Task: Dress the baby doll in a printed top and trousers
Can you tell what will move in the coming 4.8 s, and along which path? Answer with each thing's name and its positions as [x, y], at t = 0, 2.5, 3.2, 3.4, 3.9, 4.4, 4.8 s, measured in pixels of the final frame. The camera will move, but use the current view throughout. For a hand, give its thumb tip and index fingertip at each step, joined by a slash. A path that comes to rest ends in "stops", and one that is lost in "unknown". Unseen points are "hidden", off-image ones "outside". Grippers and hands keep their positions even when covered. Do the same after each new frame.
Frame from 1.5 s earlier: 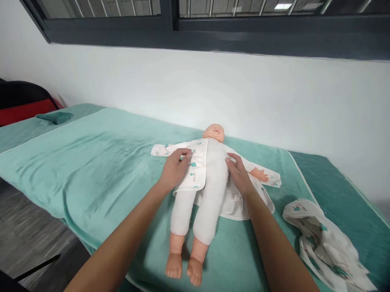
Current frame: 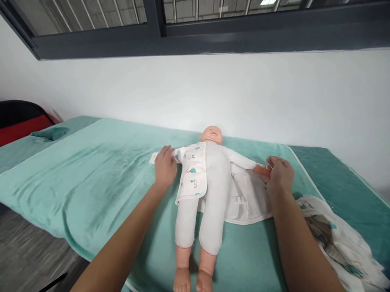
printed baby top: [201, 172] [215, 165] [210, 163] [202, 169] [206, 169] [204, 172] [202, 174]
left hand: [172, 156]/[176, 149] [228, 143]/[227, 144] [203, 149]/[206, 146] [181, 170]/[185, 165] [177, 202]/[180, 193] [173, 196]/[176, 195] [171, 198]/[174, 188]
right hand: [271, 158]/[272, 157] [222, 162]/[223, 150] [210, 181]/[213, 190] [216, 175]/[218, 183] [231, 198]/[231, 193] [230, 208]/[234, 205] [231, 215]/[234, 202]

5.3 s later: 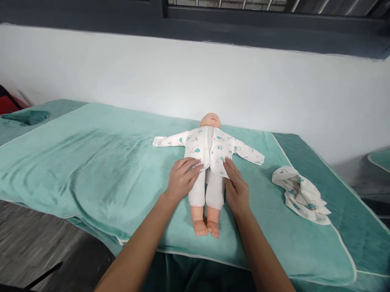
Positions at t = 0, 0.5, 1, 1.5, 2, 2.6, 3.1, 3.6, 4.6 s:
baby doll: [208, 161] [208, 161] [210, 155] [213, 152] stops
printed baby top: [209, 149] [210, 150] [214, 145] [218, 142] [223, 147] [232, 164] stops
printed baby trousers: [301, 194] [301, 194] [301, 194] [301, 194] [301, 194] [284, 178] [234, 200] [211, 201] [224, 184]
left hand: [198, 170]/[205, 167] [188, 152]/[187, 149] [197, 147]/[193, 139] [198, 146]/[195, 139] [189, 164]/[191, 158] [192, 182]/[195, 175] [252, 243]/[243, 191] [228, 199]/[224, 173] [204, 167]/[195, 141]

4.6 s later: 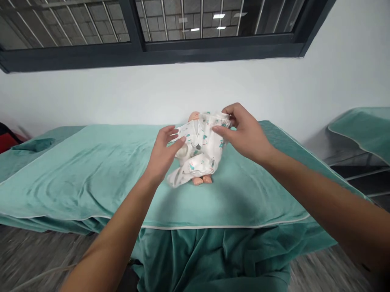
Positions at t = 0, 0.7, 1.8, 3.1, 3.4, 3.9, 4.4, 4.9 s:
printed baby trousers: [201, 152] [189, 130] [195, 155] [200, 158] [198, 158] [200, 169] [203, 191] [201, 185]
left hand: [183, 140]/[176, 127] [186, 95]/[168, 91] [193, 115]/[197, 116] [202, 139]/[205, 136] [201, 122]/[204, 124] [213, 155]/[213, 155] [208, 174]/[208, 176] [213, 171]/[214, 168]
right hand: [214, 127]/[221, 120] [203, 107]/[211, 86] [199, 130]/[197, 137] [209, 124]/[207, 130] [201, 136]/[196, 140] [213, 138]/[208, 140] [209, 180]/[206, 175] unknown

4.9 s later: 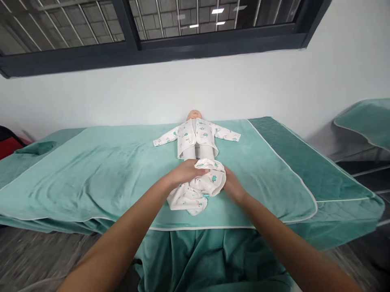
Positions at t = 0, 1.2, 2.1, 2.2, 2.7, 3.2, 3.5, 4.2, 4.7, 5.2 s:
printed baby trousers: [199, 186] [201, 169] [202, 166] [202, 166] [208, 168] [204, 167] [201, 165] [193, 166] [191, 167] [192, 170]
left hand: [211, 171]/[212, 167] [208, 155]/[207, 147] [206, 153]/[206, 148] [205, 150]/[206, 145] [211, 170]/[209, 151] [203, 157]/[207, 147] [198, 151]/[201, 145] [196, 148]/[191, 145] [195, 149]/[192, 150] [192, 143]/[191, 145]

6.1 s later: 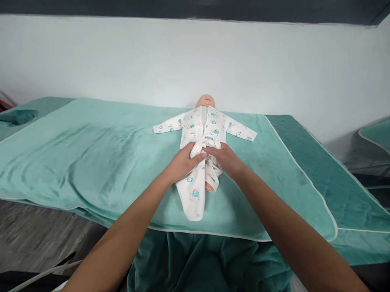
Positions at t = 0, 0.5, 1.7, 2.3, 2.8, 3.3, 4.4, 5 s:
printed baby trousers: [197, 174] [200, 171] [206, 184] [199, 187] [195, 183] [194, 166] [193, 162] [201, 166]
left hand: [206, 153]/[203, 150] [200, 135]/[199, 138] [198, 172]/[199, 170] [182, 181]/[183, 183] [182, 164]/[183, 167] [184, 141]/[184, 141] [178, 149]/[179, 153] [192, 147]/[194, 140]
right hand: [203, 147]/[201, 147] [200, 161]/[198, 155] [202, 162]/[202, 165] [200, 163]/[202, 166] [199, 167]/[201, 167] [200, 155]/[203, 157] [200, 159]/[201, 159] [209, 144]/[213, 141]

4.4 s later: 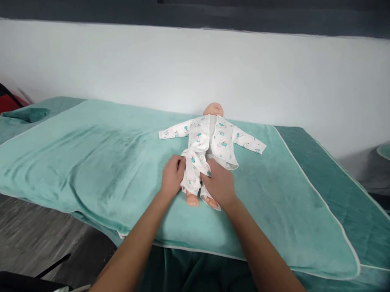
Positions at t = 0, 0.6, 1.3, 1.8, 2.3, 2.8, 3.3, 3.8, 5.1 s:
printed baby trousers: [197, 174] [206, 178] [206, 178] [206, 178] [206, 178] [206, 178] [206, 178] [207, 178] [210, 171]
left hand: [182, 158]/[183, 162] [196, 157]/[199, 150] [167, 135]/[167, 139] [164, 144]/[163, 143] [181, 129]/[178, 134] [171, 129]/[167, 132] [164, 136]/[161, 139] [192, 154]/[190, 155] [193, 150]/[189, 151]
right hand: [204, 171]/[205, 170] [215, 156]/[219, 152] [259, 147]/[259, 154] [262, 156]/[265, 158] [237, 133]/[233, 128] [233, 135]/[235, 128] [238, 148]/[239, 136] [223, 157]/[229, 162] [228, 154]/[229, 157]

